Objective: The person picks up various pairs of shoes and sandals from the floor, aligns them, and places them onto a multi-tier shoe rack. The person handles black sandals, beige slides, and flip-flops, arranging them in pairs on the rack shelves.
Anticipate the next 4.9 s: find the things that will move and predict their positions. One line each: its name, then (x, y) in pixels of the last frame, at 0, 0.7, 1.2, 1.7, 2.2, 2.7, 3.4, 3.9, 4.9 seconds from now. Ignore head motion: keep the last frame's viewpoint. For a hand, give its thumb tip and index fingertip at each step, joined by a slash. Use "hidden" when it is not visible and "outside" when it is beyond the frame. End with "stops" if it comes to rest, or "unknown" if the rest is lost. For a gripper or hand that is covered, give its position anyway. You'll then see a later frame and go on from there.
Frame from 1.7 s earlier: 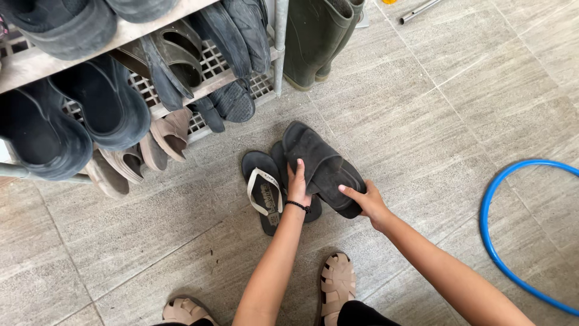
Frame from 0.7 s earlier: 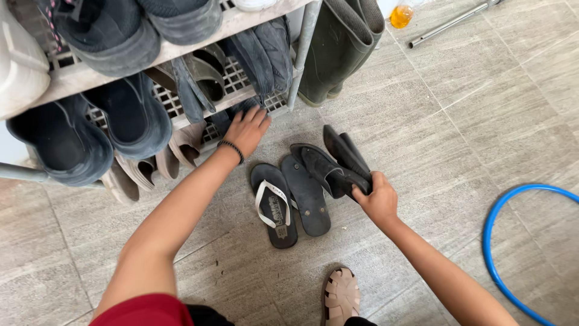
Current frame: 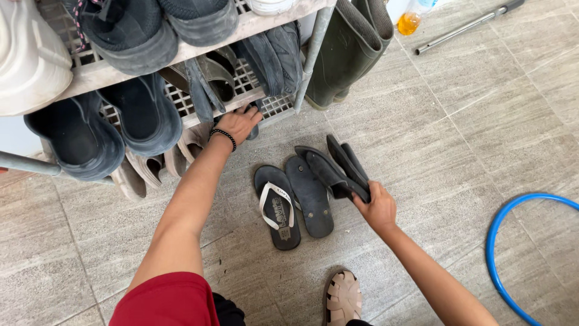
pair of black slide sandals: (337, 169) (293, 112) (274, 111) (266, 100) (266, 98) (266, 93) (256, 118) stops
black flip-flop with white strap: (309, 197) (309, 197) (309, 197) (309, 197) (309, 197) (309, 197) (309, 197) (301, 207) (299, 166)
pair of small dark gray sandals: (240, 122) (239, 126) (238, 126) (241, 127) (244, 121) (234, 126) (219, 135) stops
left hand: (248, 126)/(258, 114) (243, 137)/(251, 119) (239, 137)/(250, 119) (239, 135)/(253, 121) (244, 129)/(258, 115) (249, 125)/(262, 106) (256, 158)/(260, 150) (277, 195)/(261, 202) (277, 185)/(267, 186)
right hand: (354, 196)/(368, 186) (319, 140)/(334, 130) (297, 139)/(310, 128) (277, 115)/(289, 105) (281, 107)/(294, 101) (281, 113)/(302, 93) (304, 135)/(312, 126) (310, 186)/(319, 177) (313, 170)/(322, 161)

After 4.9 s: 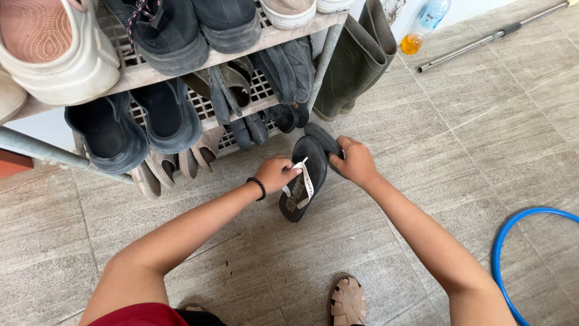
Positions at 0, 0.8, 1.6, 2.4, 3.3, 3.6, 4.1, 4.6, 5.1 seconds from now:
black flip-flop with white strap: (303, 179) (272, 183) (284, 180) (302, 181) (300, 166) (304, 163) (321, 167) (307, 169) (293, 185)
black flip-flop with white strap: (326, 145) (323, 170) (318, 175) (309, 163) (312, 154) (315, 156) (337, 154) (319, 157) (299, 170)
left hand: (299, 172)/(289, 173) (276, 179)/(267, 172) (281, 199)/(288, 200) (289, 180)/(291, 172) (287, 158)/(290, 155) (296, 155)/(297, 155) (298, 149)/(288, 144) (290, 150)/(292, 145) (183, 131)/(180, 119)
right hand: (332, 157)/(340, 150) (326, 197)/(328, 180) (330, 186)/(325, 184) (325, 180)/(319, 176) (322, 190)/(323, 174) (310, 209)/(328, 170) (347, 188)/(339, 167) (331, 195)/(334, 171) (319, 196)/(318, 173)

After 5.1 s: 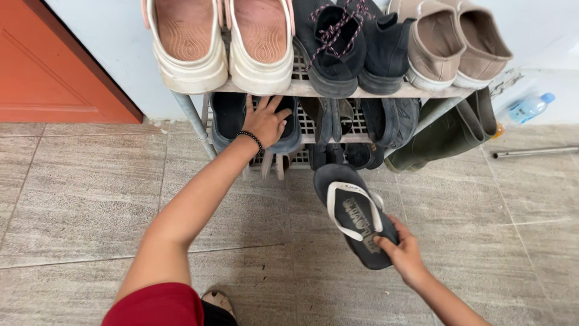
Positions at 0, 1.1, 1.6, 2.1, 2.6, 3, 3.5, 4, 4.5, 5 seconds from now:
black flip-flop with white strap: (355, 216) (391, 200) (408, 188) (427, 164) (386, 139) (377, 141) (394, 220) (368, 251) stops
black flip-flop with white strap: (375, 206) (414, 193) (433, 180) (456, 157) (411, 139) (396, 138) (411, 206) (378, 244) stops
left hand: (284, 123)/(286, 111) (326, 121)/(334, 104) (314, 88)/(309, 81) (316, 110)/(300, 90) (320, 144)/(322, 113) (315, 142)/(310, 112) (336, 156)/(346, 140) (320, 150)/(326, 135) (325, 145)/(333, 133) (324, 148)/(332, 127)
right hand: (376, 238)/(382, 216) (399, 223)/(408, 204) (400, 222)/(423, 197) (397, 194)/(430, 166) (368, 182)/(386, 153) (359, 183)/(371, 152) (405, 246)/(414, 219) (383, 200)/(413, 181) (361, 124)/(390, 116) (380, 123)/(422, 121)

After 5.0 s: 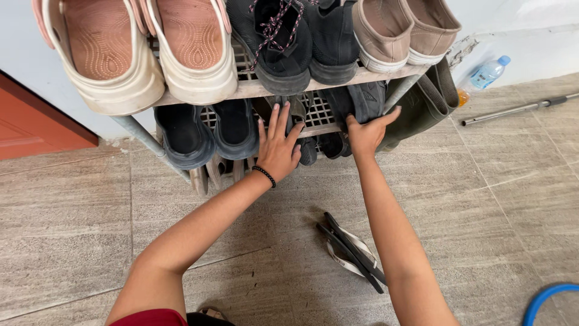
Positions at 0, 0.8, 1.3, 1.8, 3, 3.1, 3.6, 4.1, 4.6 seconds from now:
black flip-flop with white strap: (348, 257) (348, 257) (348, 257) (348, 257) (388, 217) (403, 198) (398, 132) (379, 109) (363, 91)
black flip-flop with white strap: (357, 247) (357, 247) (357, 247) (357, 247) (401, 210) (418, 189) (417, 127) (400, 103) (379, 84)
pair of gray sandals with olive straps: (286, 110) (286, 110) (278, 107) (272, 107) stops
pair of dusty blue-gray slides: (356, 102) (338, 102) (338, 96) (339, 102) (345, 117) (345, 114) (340, 109) (336, 106) (332, 101)
left hand: (297, 147)/(301, 125) (299, 155)/(295, 123) (321, 125)/(321, 111) (338, 119)/(350, 102) (337, 128)/(348, 106) (338, 127)/(348, 104) (337, 124)/(346, 101) (335, 123)/(343, 100) (335, 121)/(342, 97)
right hand: (350, 113)/(391, 105) (326, 118)/(353, 108) (320, 123)/(357, 97) (328, 144)/(359, 105) (394, 238)/(403, 212) (404, 221)/(419, 196) (387, 149)/(415, 130) (372, 115)/(395, 104) (355, 100)/(376, 87)

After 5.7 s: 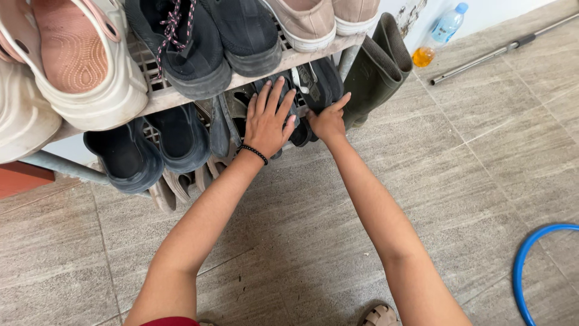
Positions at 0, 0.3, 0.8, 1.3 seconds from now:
left hand: (293, 118)/(292, 91) (294, 117)/(293, 90) (301, 131)/(296, 96) (305, 210)/(295, 210)
right hand: (307, 112)/(353, 96) (313, 114)/(359, 90) (328, 141)/(362, 107) (352, 201)/(362, 190)

